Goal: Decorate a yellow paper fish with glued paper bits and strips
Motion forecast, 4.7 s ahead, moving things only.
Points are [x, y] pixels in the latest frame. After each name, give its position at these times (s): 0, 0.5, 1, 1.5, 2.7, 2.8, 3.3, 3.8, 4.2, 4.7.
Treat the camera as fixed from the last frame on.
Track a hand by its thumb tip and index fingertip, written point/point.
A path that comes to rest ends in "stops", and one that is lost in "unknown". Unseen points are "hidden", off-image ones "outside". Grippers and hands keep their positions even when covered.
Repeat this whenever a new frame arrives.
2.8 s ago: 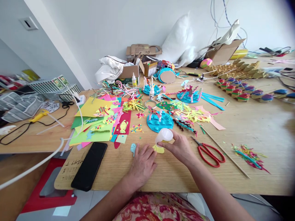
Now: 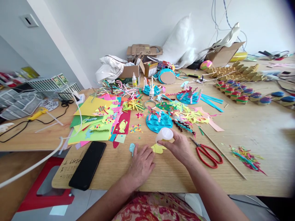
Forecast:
white glue bottle with yellow label: [165, 135] [166, 138] [168, 140] [167, 141] [162, 135] [162, 135] [163, 134] [163, 134] [164, 133] [167, 134]
right hand: [158, 139]/[161, 136] [160, 142]/[162, 139] [162, 145]/[164, 142] [162, 147]/[164, 143] [156, 141]/[159, 136] [155, 140]/[158, 137] [156, 139]/[159, 135] [157, 139]/[160, 135] [157, 138]/[160, 134] [160, 140]/[163, 136]

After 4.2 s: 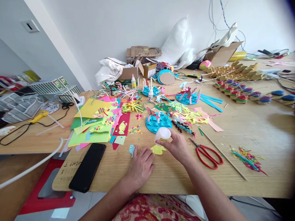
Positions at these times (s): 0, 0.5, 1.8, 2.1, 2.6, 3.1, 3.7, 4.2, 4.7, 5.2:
white glue bottle with yellow label: [163, 134] [165, 135] [164, 142] [169, 141] [166, 136] [166, 135] [167, 137] [163, 135] [161, 136] [160, 136]
right hand: [156, 140]/[159, 136] [159, 142]/[162, 138] [159, 148]/[161, 144] [162, 149]/[165, 143] [160, 142]/[162, 137] [158, 141]/[162, 136] [160, 142]/[163, 137] [156, 141]/[160, 137] [153, 143]/[158, 139] [153, 141]/[157, 139]

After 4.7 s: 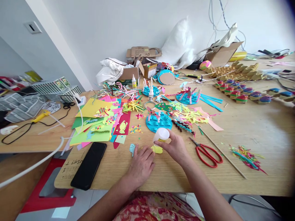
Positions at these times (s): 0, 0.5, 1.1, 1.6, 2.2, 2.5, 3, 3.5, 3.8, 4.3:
white glue bottle with yellow label: [161, 135] [160, 135] [162, 136] [162, 140] [163, 141] [167, 142] [169, 141] [164, 136] [163, 135] [166, 135]
right hand: [153, 141]/[158, 138] [153, 140]/[157, 137] [155, 142]/[159, 138] [156, 145]/[160, 141] [157, 146]/[160, 142] [161, 148]/[163, 143] [162, 148]/[164, 143] [157, 141]/[160, 137] [156, 140]/[160, 137] [159, 140]/[162, 136]

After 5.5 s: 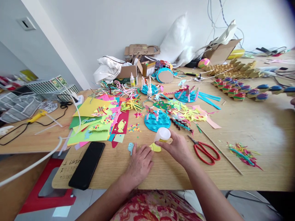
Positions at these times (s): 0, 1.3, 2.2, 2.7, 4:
white glue bottle with yellow label: [163, 135] [174, 136] [185, 134] [172, 142] [170, 92]
left hand: [153, 161]/[155, 153] [153, 161]/[155, 153] [157, 158]/[159, 145] [180, 147]/[174, 136] [144, 140]/[150, 135]
right hand: [156, 141]/[160, 136] [165, 142]/[168, 136] [190, 133]/[189, 131] [179, 146]/[175, 137] [166, 99]/[168, 95]

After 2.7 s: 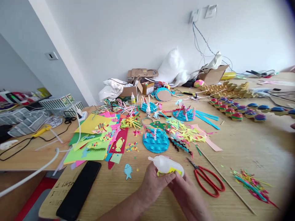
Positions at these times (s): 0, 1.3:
white glue bottle with yellow label: [168, 166] [168, 112]
left hand: [175, 173]/[170, 160] [140, 162]/[146, 157]
right hand: [175, 171]/[171, 161] [164, 118]/[166, 113]

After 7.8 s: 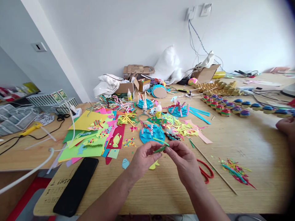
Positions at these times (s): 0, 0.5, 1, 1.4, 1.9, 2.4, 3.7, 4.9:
long green paper strip: [160, 146] [160, 145] [158, 151] [170, 160] [164, 169] [168, 186] [170, 185] [169, 198]
left hand: [162, 153]/[163, 147] [158, 149]/[159, 146] [152, 146]/[153, 146] [164, 157]/[163, 156] [158, 152]/[159, 149] [164, 164]/[163, 166] [160, 158]/[158, 164] [167, 174]/[164, 177]
right hand: [165, 148]/[166, 147] [163, 149]/[165, 150] [169, 161]/[170, 166] [178, 156]/[171, 150] [174, 177]/[168, 174] [195, 195]/[192, 197] [165, 174]/[166, 181] [170, 191]/[172, 185]

